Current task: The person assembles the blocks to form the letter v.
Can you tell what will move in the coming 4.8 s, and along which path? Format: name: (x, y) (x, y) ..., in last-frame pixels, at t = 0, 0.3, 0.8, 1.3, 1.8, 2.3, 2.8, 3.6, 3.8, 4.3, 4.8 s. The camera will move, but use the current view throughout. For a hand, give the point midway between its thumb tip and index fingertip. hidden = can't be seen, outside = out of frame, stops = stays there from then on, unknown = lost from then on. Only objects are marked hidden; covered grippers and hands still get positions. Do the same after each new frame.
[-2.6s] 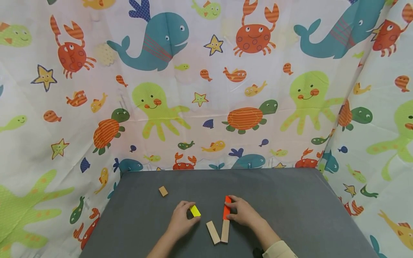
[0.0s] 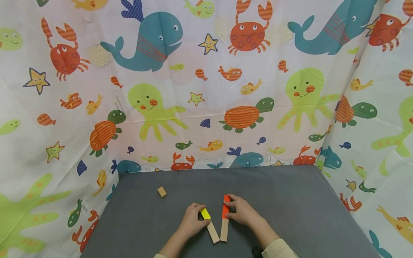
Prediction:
left hand: (210, 212) (210, 213) (210, 212) (206, 206) (201, 203) (197, 201) (194, 199) (185, 197) (183, 195) (178, 191) (169, 190)

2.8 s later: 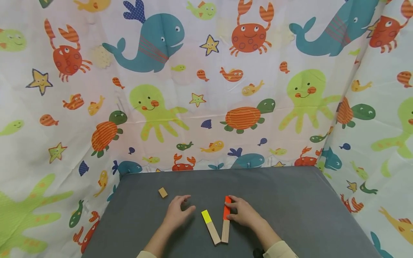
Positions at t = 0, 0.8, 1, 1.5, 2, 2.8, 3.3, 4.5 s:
left hand: (195, 200) (187, 198) (184, 195) (179, 192) (170, 191) (167, 191) (168, 192) (170, 194)

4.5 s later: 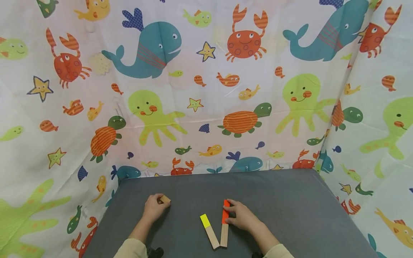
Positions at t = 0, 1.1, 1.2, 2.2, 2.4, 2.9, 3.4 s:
short tan wooden block: (165, 200) (182, 200) (183, 200) (194, 204) (195, 205) (198, 207) (200, 208)
left hand: (168, 198) (187, 199) (187, 199) (198, 203) (199, 203) (202, 205) (203, 207)

